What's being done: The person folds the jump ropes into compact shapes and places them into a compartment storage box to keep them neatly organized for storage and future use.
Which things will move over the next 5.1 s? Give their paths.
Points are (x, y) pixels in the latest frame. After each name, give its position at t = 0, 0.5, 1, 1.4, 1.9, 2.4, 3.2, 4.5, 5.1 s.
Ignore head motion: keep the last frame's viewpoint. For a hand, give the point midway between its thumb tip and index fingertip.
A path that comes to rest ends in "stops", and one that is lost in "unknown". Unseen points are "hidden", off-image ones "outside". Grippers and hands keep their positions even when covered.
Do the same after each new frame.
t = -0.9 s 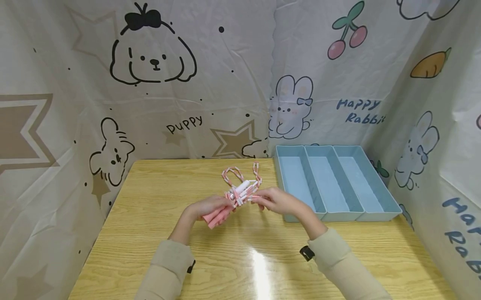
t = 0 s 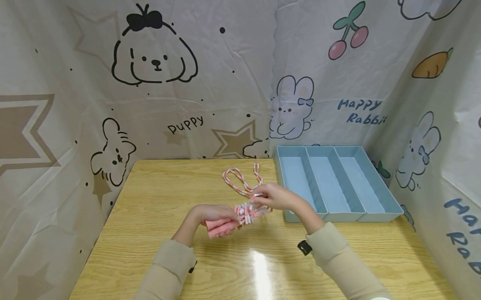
pink and white beaded jump rope: (244, 214) (247, 216) (249, 218) (249, 218) (249, 216) (244, 202) (232, 185) (228, 181) (231, 184)
left hand: (240, 223) (241, 226) (241, 229) (240, 233) (240, 231) (238, 220) (230, 202) stops

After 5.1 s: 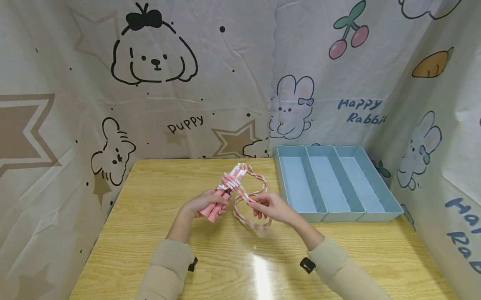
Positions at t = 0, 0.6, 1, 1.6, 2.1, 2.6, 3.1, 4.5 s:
pink and white beaded jump rope: (231, 184) (237, 194) (240, 204) (245, 210) (247, 215) (246, 217) (246, 215) (240, 192)
left hand: (229, 200) (232, 210) (232, 219) (234, 226) (234, 230) (233, 231) (233, 231) (233, 211)

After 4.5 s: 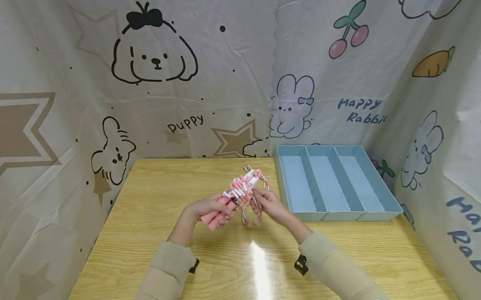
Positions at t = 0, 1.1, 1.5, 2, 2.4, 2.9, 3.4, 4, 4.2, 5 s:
pink and white beaded jump rope: (240, 191) (231, 179) (228, 176) (231, 179) (236, 186) (239, 198) (241, 208) (245, 216) (245, 216) (249, 219)
left hand: (233, 210) (232, 198) (229, 195) (230, 197) (232, 203) (233, 214) (233, 223) (233, 229) stops
right hand: (252, 197) (246, 200) (246, 203) (246, 206) (246, 206) (249, 207) (247, 207) (245, 205) (245, 205) (250, 201)

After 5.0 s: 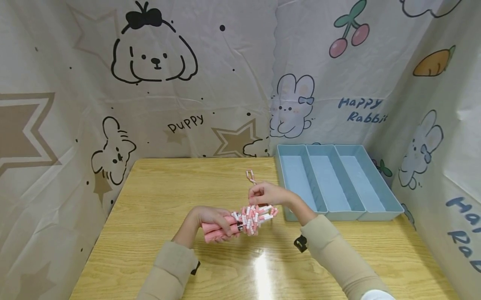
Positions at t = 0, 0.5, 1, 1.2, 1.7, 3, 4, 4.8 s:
pink and white beaded jump rope: (249, 219) (250, 215) (245, 202) (243, 197) (238, 190) (234, 188) (236, 192) (239, 201)
left hand: (234, 232) (235, 229) (235, 219) (234, 216) (232, 209) (229, 206) (230, 208) (231, 217)

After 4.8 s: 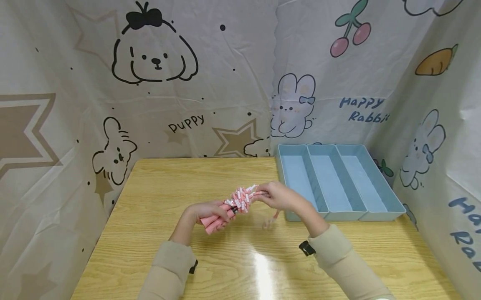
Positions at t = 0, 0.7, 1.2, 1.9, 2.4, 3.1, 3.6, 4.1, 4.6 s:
pink and white beaded jump rope: (240, 201) (242, 208) (244, 212) (244, 211) (241, 200) (236, 189) stops
left hand: (232, 218) (232, 225) (231, 229) (230, 228) (231, 219) (231, 207) stops

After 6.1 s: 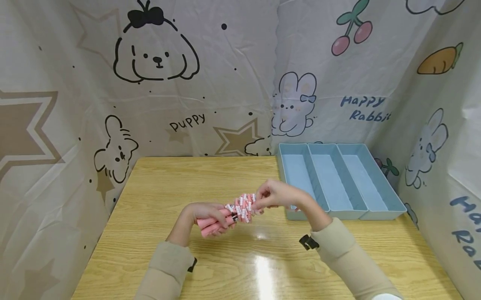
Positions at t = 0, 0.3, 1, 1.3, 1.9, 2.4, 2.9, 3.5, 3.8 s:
pink and white beaded jump rope: (242, 208) (243, 211) (247, 216) (249, 219) (248, 216) (247, 212) (244, 208) stops
right hand: (256, 207) (252, 203) (248, 198) (247, 196) (250, 194) (253, 188) (254, 187) (255, 186) (256, 190)

